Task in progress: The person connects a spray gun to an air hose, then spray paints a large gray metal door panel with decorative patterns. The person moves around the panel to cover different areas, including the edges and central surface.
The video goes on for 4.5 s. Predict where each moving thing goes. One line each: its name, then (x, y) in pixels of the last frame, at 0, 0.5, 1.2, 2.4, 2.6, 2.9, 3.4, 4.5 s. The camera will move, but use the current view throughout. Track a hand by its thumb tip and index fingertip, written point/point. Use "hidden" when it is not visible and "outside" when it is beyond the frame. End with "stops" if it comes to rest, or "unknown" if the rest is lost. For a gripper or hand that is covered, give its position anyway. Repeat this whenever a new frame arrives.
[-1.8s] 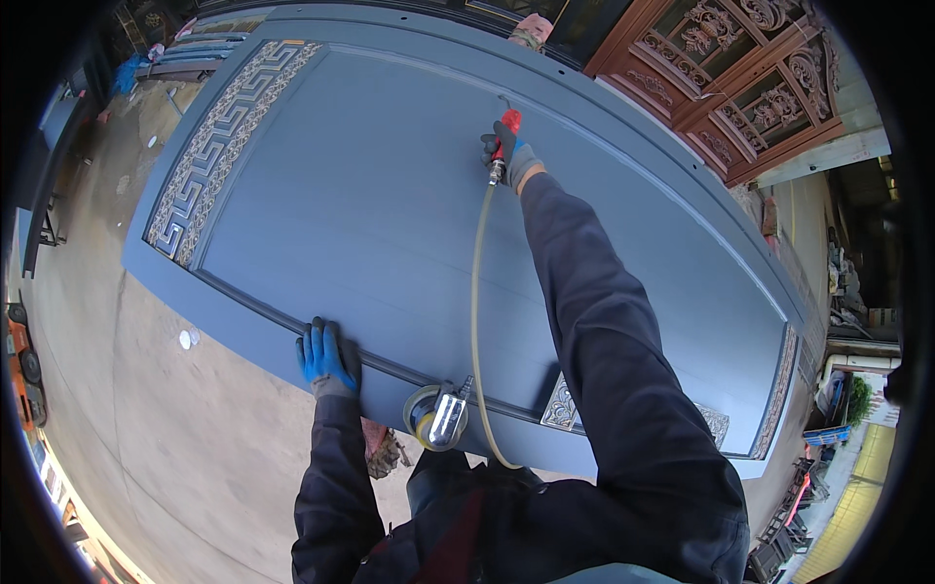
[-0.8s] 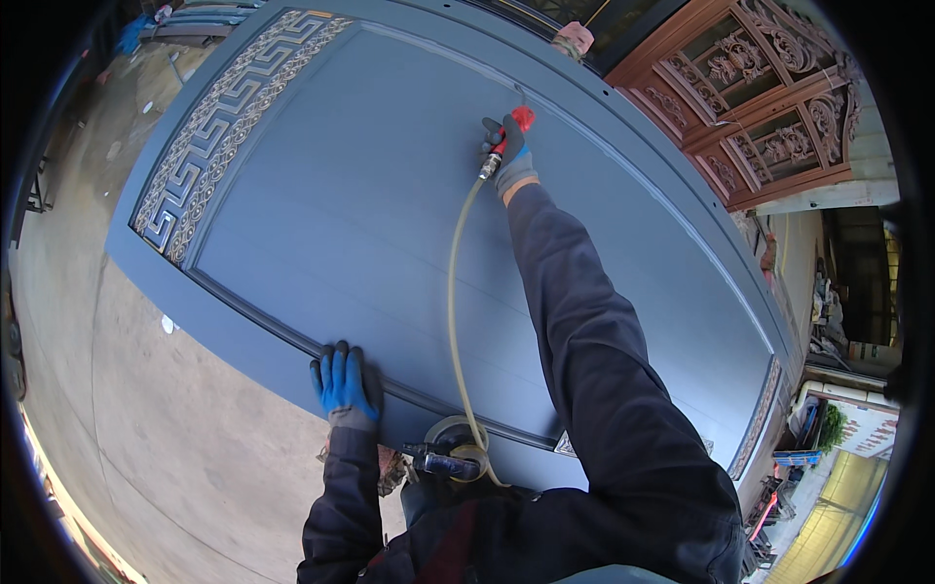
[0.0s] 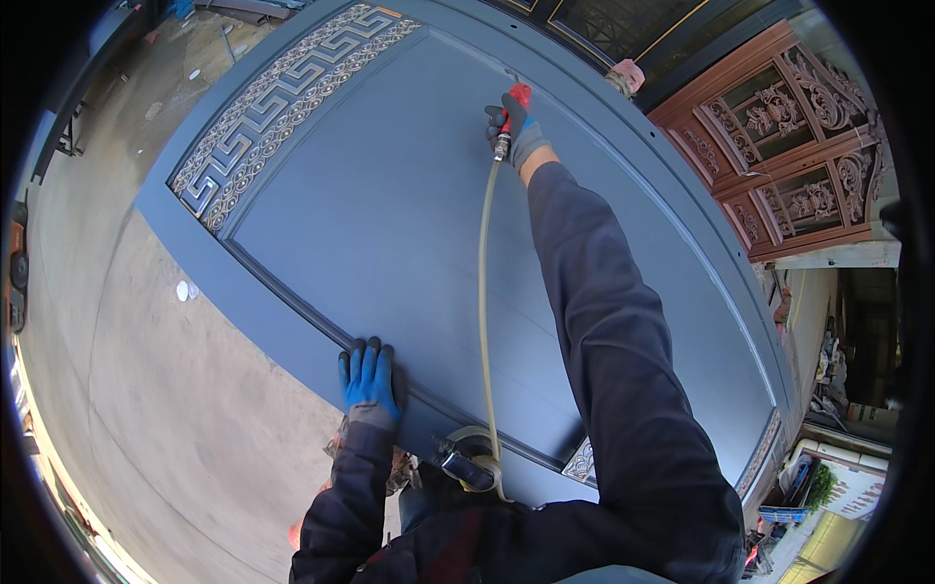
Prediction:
red air blow gun with hose: (516, 105) (398, 109) (574, 219) (708, 396) (712, 400) (741, 409) (746, 425) (657, 539)
left hand: (396, 370)/(388, 349) (400, 370)/(389, 347) (393, 361)/(383, 341) (580, 506)/(592, 486) (588, 504)/(598, 481) (595, 497)/(601, 476) (608, 510)/(613, 495) (623, 500)/(635, 488)
right hand: (503, 94)/(485, 108) (387, 134)/(414, 144) (560, 232)/(559, 255) (701, 404)/(688, 410) (704, 408)/(701, 410) (732, 418)/(727, 420) (737, 432)/(729, 435) (651, 550)/(650, 539)

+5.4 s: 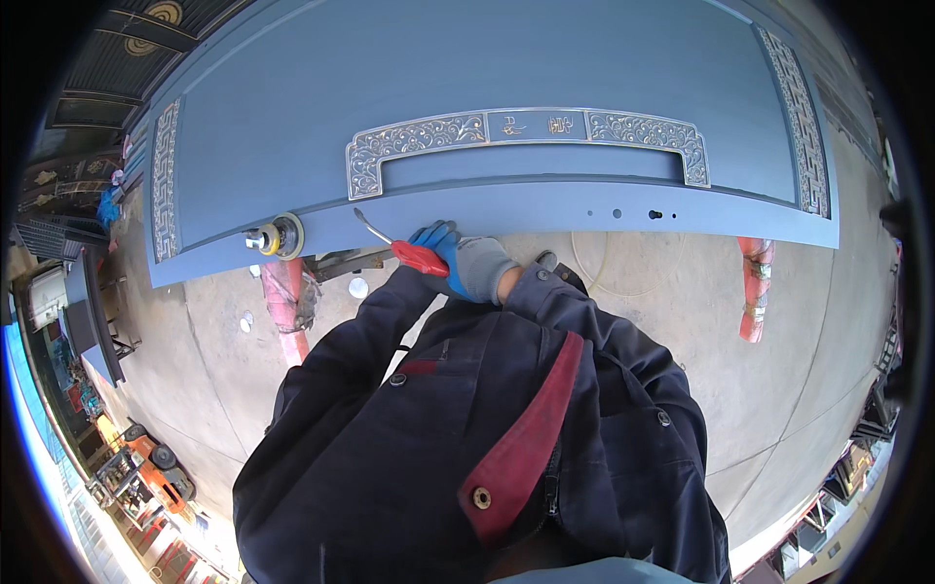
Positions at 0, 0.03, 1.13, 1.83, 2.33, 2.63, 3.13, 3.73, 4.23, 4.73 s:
red air blow gun with hose: (418, 258) (428, 252) (770, 253) (790, 242) (792, 175) (793, 155) (794, 118) (768, 69) (784, 74) (790, 99)
left hand: (456, 264)/(458, 243) (455, 265)/(457, 244) (669, 265)/(675, 252) (681, 210)/(691, 196) (686, 215)/(696, 197) (665, 222)/(672, 197) (660, 208)/(661, 185) (658, 210)/(646, 185) (649, 215)/(637, 186) (637, 213)/(628, 185)
right hand: (438, 271)/(448, 254) (439, 270)/(452, 254) (759, 259)/(754, 264) (786, 249)/(780, 257) (788, 183)/(783, 192) (794, 162)/(790, 175) (783, 121)/(783, 140) (768, 76)/(773, 88) (771, 71)/(773, 86) (783, 99)/(783, 113)

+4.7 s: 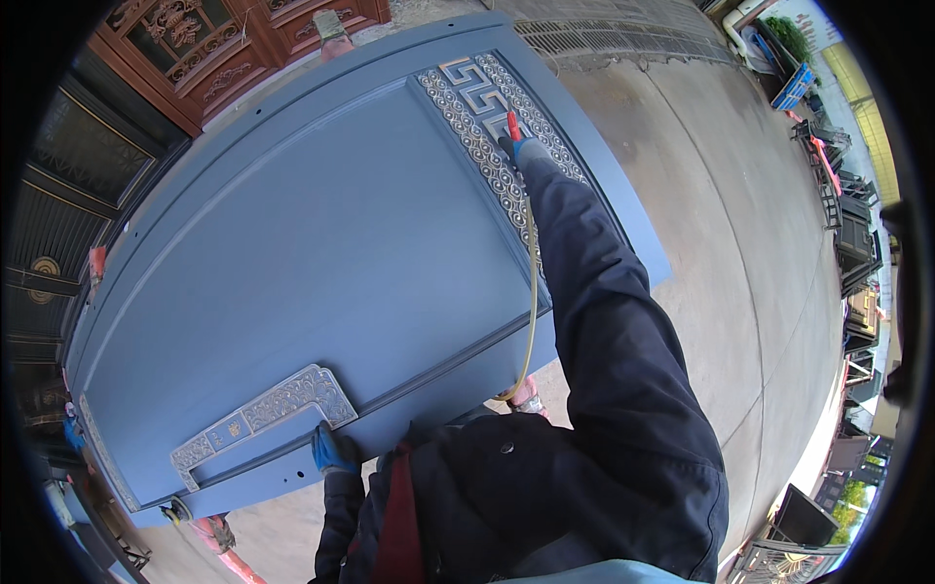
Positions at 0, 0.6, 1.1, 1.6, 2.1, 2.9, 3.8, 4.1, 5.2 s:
red air blow gun with hose: (514, 128) (572, 232) (604, 290) (557, 353) (509, 349) (418, 169) (391, 132) (395, 41) (272, 224)
left hand: (345, 439)/(323, 422) (330, 431)/(318, 408) (328, 427)/(322, 404) (328, 427)/(320, 407) (325, 426)/(316, 405) (316, 429)/(303, 415) stops
right hand: (499, 142)/(515, 154) (557, 248)/(568, 257) (586, 300)/(591, 321) (545, 369)/(550, 372) (504, 367)/(512, 359) (396, 185)/(420, 200) (369, 139)/(378, 142) (371, 58)/(393, 71) (273, 238)/(297, 230)

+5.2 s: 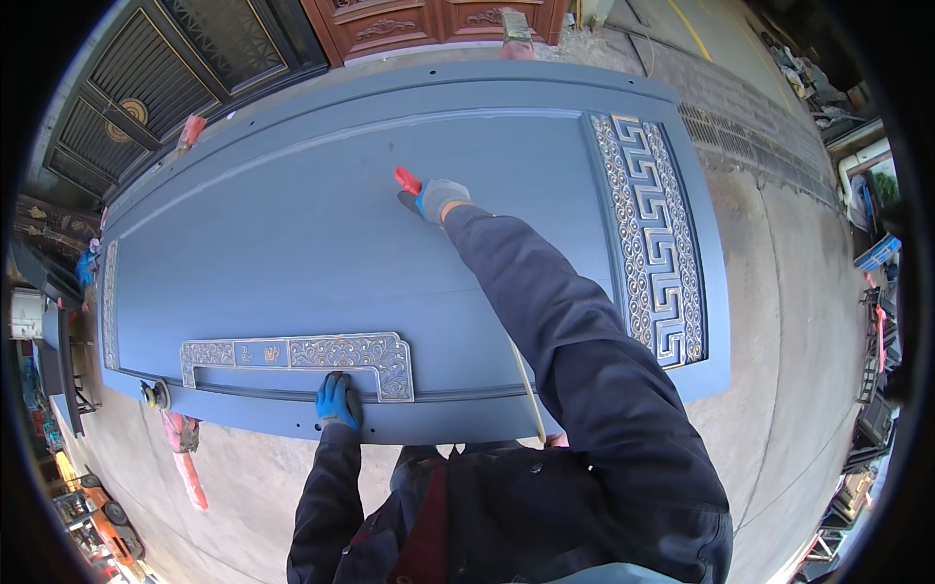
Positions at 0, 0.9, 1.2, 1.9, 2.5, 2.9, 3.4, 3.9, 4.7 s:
red air blow gun with hose: (409, 182) (599, 179) (624, 182) (661, 278) (651, 373) (625, 416) (436, 415) (327, 387) (597, 375)
left hand: (352, 393)/(347, 378) (351, 389)/(348, 375) (348, 389)/(346, 375) (344, 384)/(342, 374) (347, 385)/(346, 372) (347, 376)/(346, 365) (355, 393)/(351, 370) (335, 425)/(321, 402) (321, 423)/(320, 408)
right hand: (406, 196)/(429, 200) (572, 188)/(587, 202) (604, 186)/(614, 198) (646, 282)/(639, 295) (634, 376)/(629, 385) (621, 423)/(622, 422) (434, 435)/(437, 441) (320, 407)/(346, 411) (590, 382)/(583, 393)

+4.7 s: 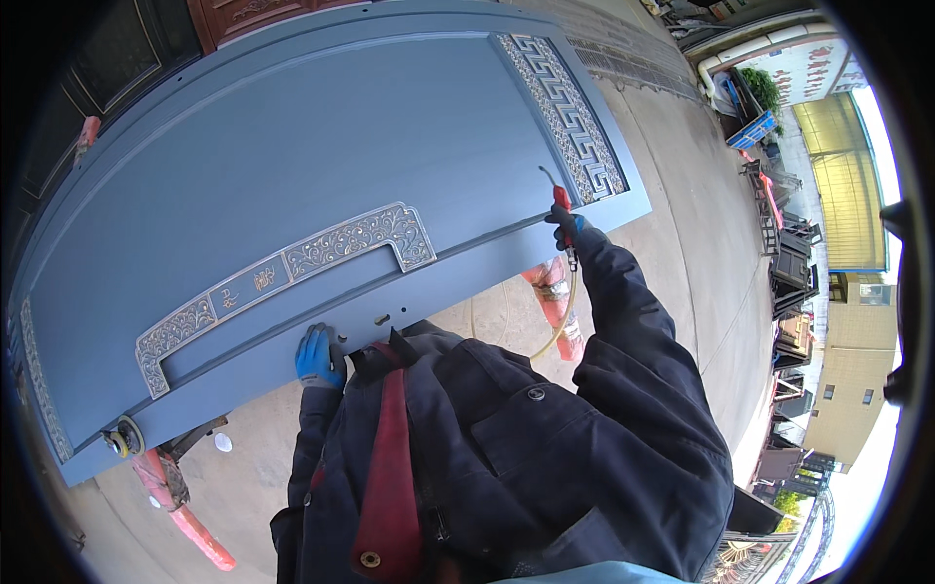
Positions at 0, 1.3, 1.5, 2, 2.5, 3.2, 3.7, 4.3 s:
red air blow gun with hose: (562, 204) (374, 73) (231, 154) (443, 61) (531, 193) (524, 296) (574, 305) (573, 310)
left hand: (334, 347)/(327, 329) (355, 346)/(337, 334) (354, 346)/(337, 337) (350, 338)/(343, 328) (329, 333)/(332, 327) (438, 354)/(436, 334) (450, 394)/(441, 377) (465, 383)/(459, 369)
right hand: (561, 208)/(554, 227) (369, 86)/(381, 104) (232, 176)/(253, 178) (432, 70)/(439, 84) (519, 208)/(525, 221) (507, 292)/(500, 293) (566, 295)/(560, 301) (567, 323)/(559, 322)

